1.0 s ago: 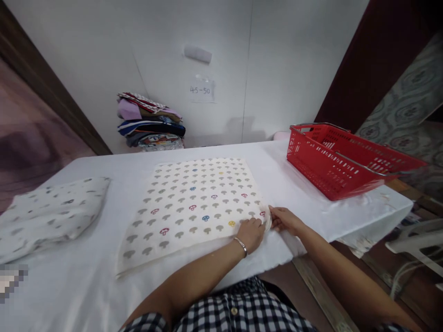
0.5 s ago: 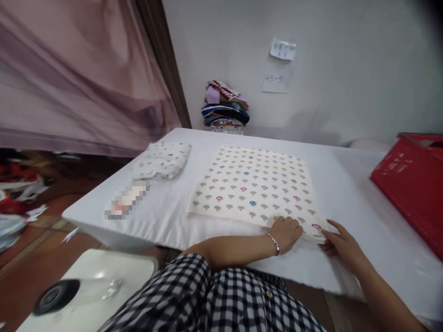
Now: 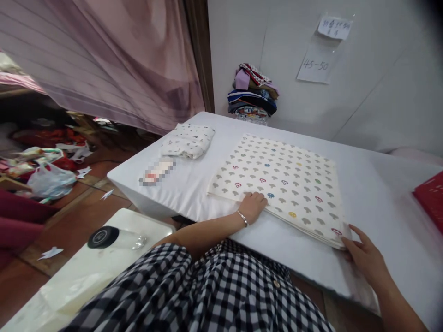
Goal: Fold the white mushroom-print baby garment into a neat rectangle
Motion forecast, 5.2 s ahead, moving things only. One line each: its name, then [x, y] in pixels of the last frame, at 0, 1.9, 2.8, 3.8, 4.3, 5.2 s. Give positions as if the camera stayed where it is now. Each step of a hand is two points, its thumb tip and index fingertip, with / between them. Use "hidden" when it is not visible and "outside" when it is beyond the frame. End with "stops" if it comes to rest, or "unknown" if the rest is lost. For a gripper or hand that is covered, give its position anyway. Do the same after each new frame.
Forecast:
white mushroom-print baby garment: [282, 177] [272, 174] [268, 175] [270, 180] [269, 184] [273, 178]
left hand: [262, 204]/[264, 203] [199, 188]/[211, 185] [246, 160]/[245, 155] [254, 141]/[251, 136] unknown

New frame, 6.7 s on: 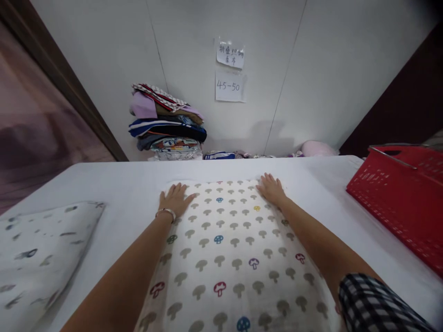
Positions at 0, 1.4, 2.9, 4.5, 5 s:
white mushroom-print baby garment: [227, 240] [233, 250] [238, 263] [228, 279] [238, 301]
left hand: [193, 193]/[185, 184] [174, 284]/[171, 254] outside [362, 327]/[359, 307] outside/[375, 325]
right hand: [257, 186]/[261, 179] [298, 252]/[298, 232] [343, 310]/[340, 280] [381, 318]/[355, 263] unknown

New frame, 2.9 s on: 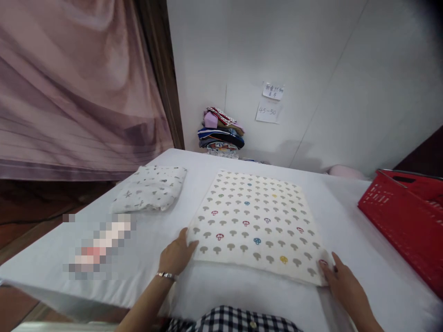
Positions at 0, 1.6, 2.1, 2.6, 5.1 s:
white mushroom-print baby garment: [258, 214] [253, 211] [258, 211] [268, 211] [280, 179]
left hand: [195, 240]/[187, 231] [325, 253]/[326, 244] [323, 247]/[328, 243] [318, 257]/[327, 256] [223, 170]/[222, 166]
right hand: [323, 264]/[329, 254] [333, 242]/[333, 228] unknown

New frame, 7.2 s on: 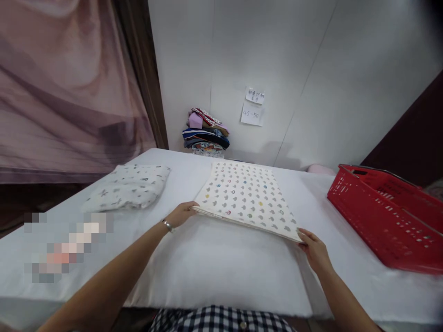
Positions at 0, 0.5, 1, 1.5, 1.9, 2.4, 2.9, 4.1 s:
white mushroom-print baby garment: [245, 196] [243, 211] [242, 212] [244, 213] [244, 212] [242, 211] [242, 211] [238, 211]
left hand: [196, 212]/[198, 213] [186, 237]/[190, 236] [183, 245]/[190, 242] [206, 260]/[212, 251] [211, 253]/[214, 248] [217, 241]/[219, 239] [215, 255]/[216, 255] [218, 210]/[214, 200]
right hand: [298, 234]/[298, 231] [302, 254]/[302, 249] [300, 268]/[298, 261] [253, 266]/[247, 261] [254, 259]/[247, 253] [256, 248]/[250, 245] [254, 263]/[248, 261] unknown

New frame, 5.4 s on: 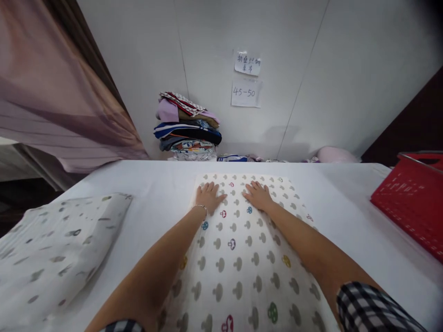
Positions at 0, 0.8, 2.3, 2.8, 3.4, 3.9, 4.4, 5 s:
white mushroom-print baby garment: [244, 238] [247, 238] [264, 280] [266, 289] [264, 280] [268, 287] [270, 295] [266, 289]
left hand: [225, 194]/[218, 185] [222, 185]/[213, 178] outside outside outside outside outside outside
right hand: [244, 193]/[245, 186] [257, 183]/[260, 177] outside outside outside outside outside outside

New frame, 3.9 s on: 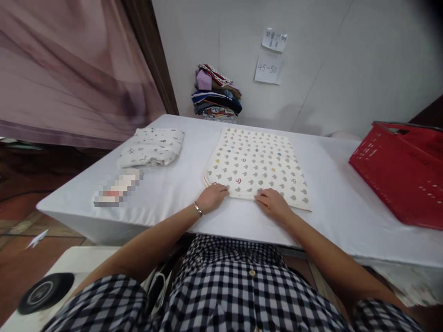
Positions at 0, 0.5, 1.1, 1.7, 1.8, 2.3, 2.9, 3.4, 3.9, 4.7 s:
left hand: [224, 195]/[229, 195] [216, 194]/[218, 192] [220, 196]/[223, 191] [228, 191]/[227, 192] [227, 192]/[228, 192] [224, 192]/[228, 193] [232, 195]/[231, 198] [229, 194]/[230, 195] [230, 197]/[229, 197] [233, 193]/[238, 192]
right hand: [258, 201]/[254, 199] [248, 200]/[244, 199] [249, 197]/[245, 195] [248, 198]/[245, 196] [249, 197]/[245, 195] [250, 197]/[246, 196] [252, 197]/[246, 197] [246, 201]/[246, 199] [251, 198]/[245, 196] [251, 197]/[245, 191]

